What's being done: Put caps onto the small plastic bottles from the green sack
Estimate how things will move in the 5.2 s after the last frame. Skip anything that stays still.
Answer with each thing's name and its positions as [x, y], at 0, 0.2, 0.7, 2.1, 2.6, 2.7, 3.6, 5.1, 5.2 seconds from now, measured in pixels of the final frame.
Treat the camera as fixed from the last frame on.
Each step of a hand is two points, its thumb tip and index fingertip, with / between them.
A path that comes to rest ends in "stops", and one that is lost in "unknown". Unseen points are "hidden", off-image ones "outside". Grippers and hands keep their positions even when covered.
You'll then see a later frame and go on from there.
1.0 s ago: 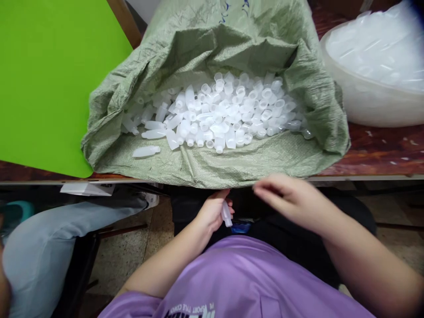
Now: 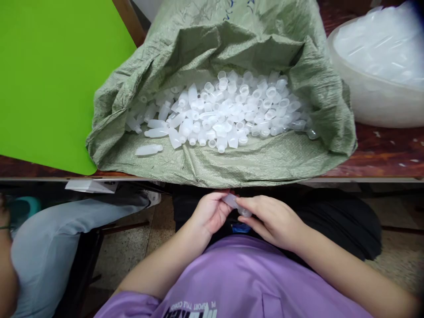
small translucent plastic bottle: [231, 201] [232, 203] [234, 206] [241, 209] [239, 220] [238, 221] hidden hidden hidden
clear plastic cap: [244, 211] [244, 209] [241, 207] [252, 210] [245, 221] [244, 222] hidden hidden hidden
small translucent plastic bottle: [148, 150] [148, 150] [148, 150] [148, 150] [148, 150] [148, 150] [152, 148] [229, 221] [234, 222]
clear plastic cap: hidden hidden hidden hidden hidden hidden [266, 131] [233, 223] [243, 220]
left hand: [229, 195]/[229, 191] [231, 194]/[233, 195] [237, 193]/[235, 195] [241, 201]/[239, 214] [240, 213]/[234, 218] [239, 213]/[235, 218] [151, 153]/[152, 142] [241, 253]/[225, 239] [245, 247]/[229, 235]
right hand: [244, 220]/[235, 205] [250, 216]/[239, 206] [257, 222]/[241, 216] [256, 210]/[251, 213] [246, 219]/[254, 231] [244, 216]/[251, 229] [262, 138]/[266, 130] [246, 239]/[233, 233] [241, 224]/[241, 226]

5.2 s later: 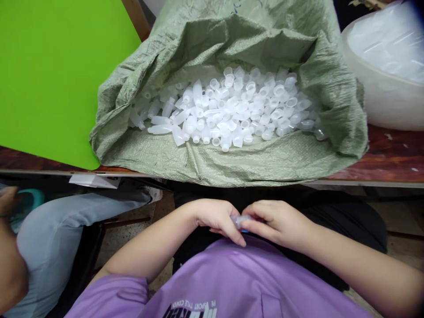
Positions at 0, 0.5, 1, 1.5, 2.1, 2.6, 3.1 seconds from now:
clear plastic cap: [245, 220] [244, 220] [241, 228] hidden hidden hidden hidden
clear plastic cap: hidden hidden hidden hidden [268, 134] [268, 159] [274, 153]
left hand: [247, 247]/[231, 235] [239, 239]/[235, 231] [245, 244]/[239, 236] [243, 222]/[243, 201] [155, 142]/[156, 116] [172, 129]/[168, 97] [166, 115]/[161, 105]
right hand: [244, 224]/[243, 226] [245, 226]/[242, 223] [241, 221]/[246, 231] [280, 189]/[272, 181] [263, 138]/[267, 131] [265, 167]/[265, 156] [270, 162]/[268, 148]

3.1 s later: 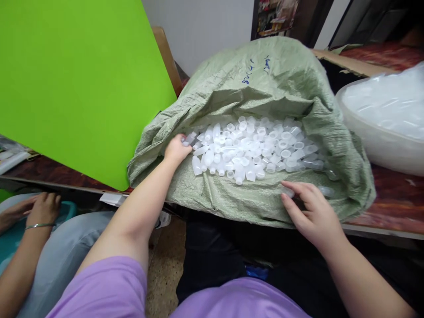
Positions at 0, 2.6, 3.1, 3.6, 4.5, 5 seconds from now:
small translucent plastic bottle: hidden hidden hidden hidden [259, 241] [260, 256]
clear plastic cap: hidden hidden hidden hidden [286, 212] [279, 254]
right hand: [284, 199]/[281, 185] [253, 240]/[266, 255] [305, 219]/[301, 220] [292, 169]/[294, 163] [289, 218]/[283, 200] [280, 263]/[269, 243]

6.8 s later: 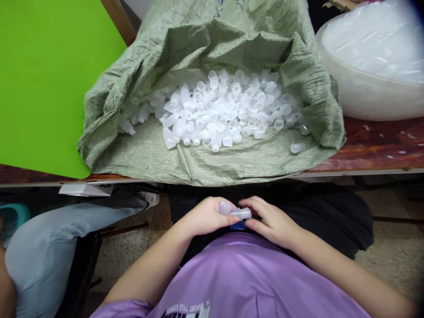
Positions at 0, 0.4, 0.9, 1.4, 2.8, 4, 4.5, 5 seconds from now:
small translucent plastic bottle: [225, 208] [228, 212] [230, 194] [225, 209] [233, 203] hidden hidden hidden
clear plastic cap: [297, 148] [297, 148] [297, 148] [271, 188] [241, 203] hidden hidden hidden
left hand: [243, 222]/[238, 219] [240, 223]/[238, 217] [239, 197]/[234, 193] [229, 188]/[230, 199] [235, 196]/[232, 207] [167, 128]/[170, 128] [166, 113]/[162, 91] unknown
right hand: [246, 219]/[243, 216] [241, 217]/[245, 223] [283, 180]/[273, 175] [270, 191]/[259, 177] [246, 199]/[243, 203] [255, 138]/[254, 134] [255, 146]/[256, 139] [254, 147]/[255, 140]

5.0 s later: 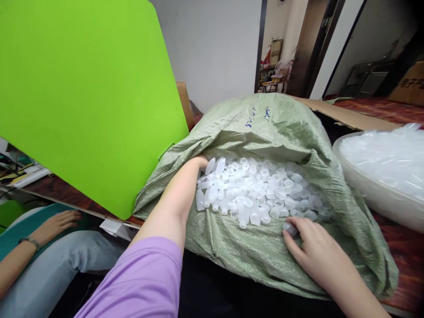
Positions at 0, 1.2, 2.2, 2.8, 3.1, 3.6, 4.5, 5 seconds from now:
clear plastic cap: [290, 229] [290, 230] [291, 229] [290, 229] [290, 230] [291, 230] [288, 268] outside
bunch of small plastic bottles: hidden hidden hidden hidden [188, 174] [193, 175] [235, 247] outside
right hand: [286, 232]/[287, 224] [285, 234]/[287, 224] [285, 234]/[288, 224] [285, 234]/[288, 223] [285, 234]/[288, 224] [285, 234]/[287, 224] [292, 282]/[286, 258] outside

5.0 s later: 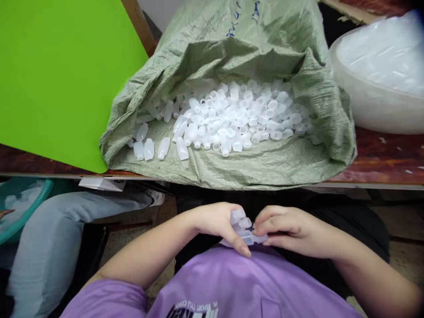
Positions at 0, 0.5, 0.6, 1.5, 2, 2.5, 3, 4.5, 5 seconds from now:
clear plastic cap: [260, 237] [255, 222] [253, 218] [250, 220] [248, 217] hidden hidden hidden hidden
bunch of small plastic bottles: [240, 225] [242, 216] [241, 214] [240, 217] [240, 217] [240, 205] [243, 210] [239, 213] [237, 218]
clear plastic cap: hidden hidden hidden hidden hidden [285, 135] [274, 142] [255, 219] [247, 217]
left hand: [250, 263]/[244, 232] [252, 242]/[242, 219] [250, 238]/[241, 214] [244, 231]/[241, 214] [242, 230]/[238, 214] [244, 210]/[245, 203] [256, 228]/[250, 207] [251, 235]/[243, 217] [243, 228]/[240, 219]
right hand: [268, 243]/[254, 240] [254, 211]/[260, 233] [255, 210]/[256, 227] [251, 227]/[246, 219] [249, 218]/[246, 215] [280, 141]/[282, 134] [271, 153]/[269, 139] [259, 218]/[250, 219] [244, 216]/[242, 216]

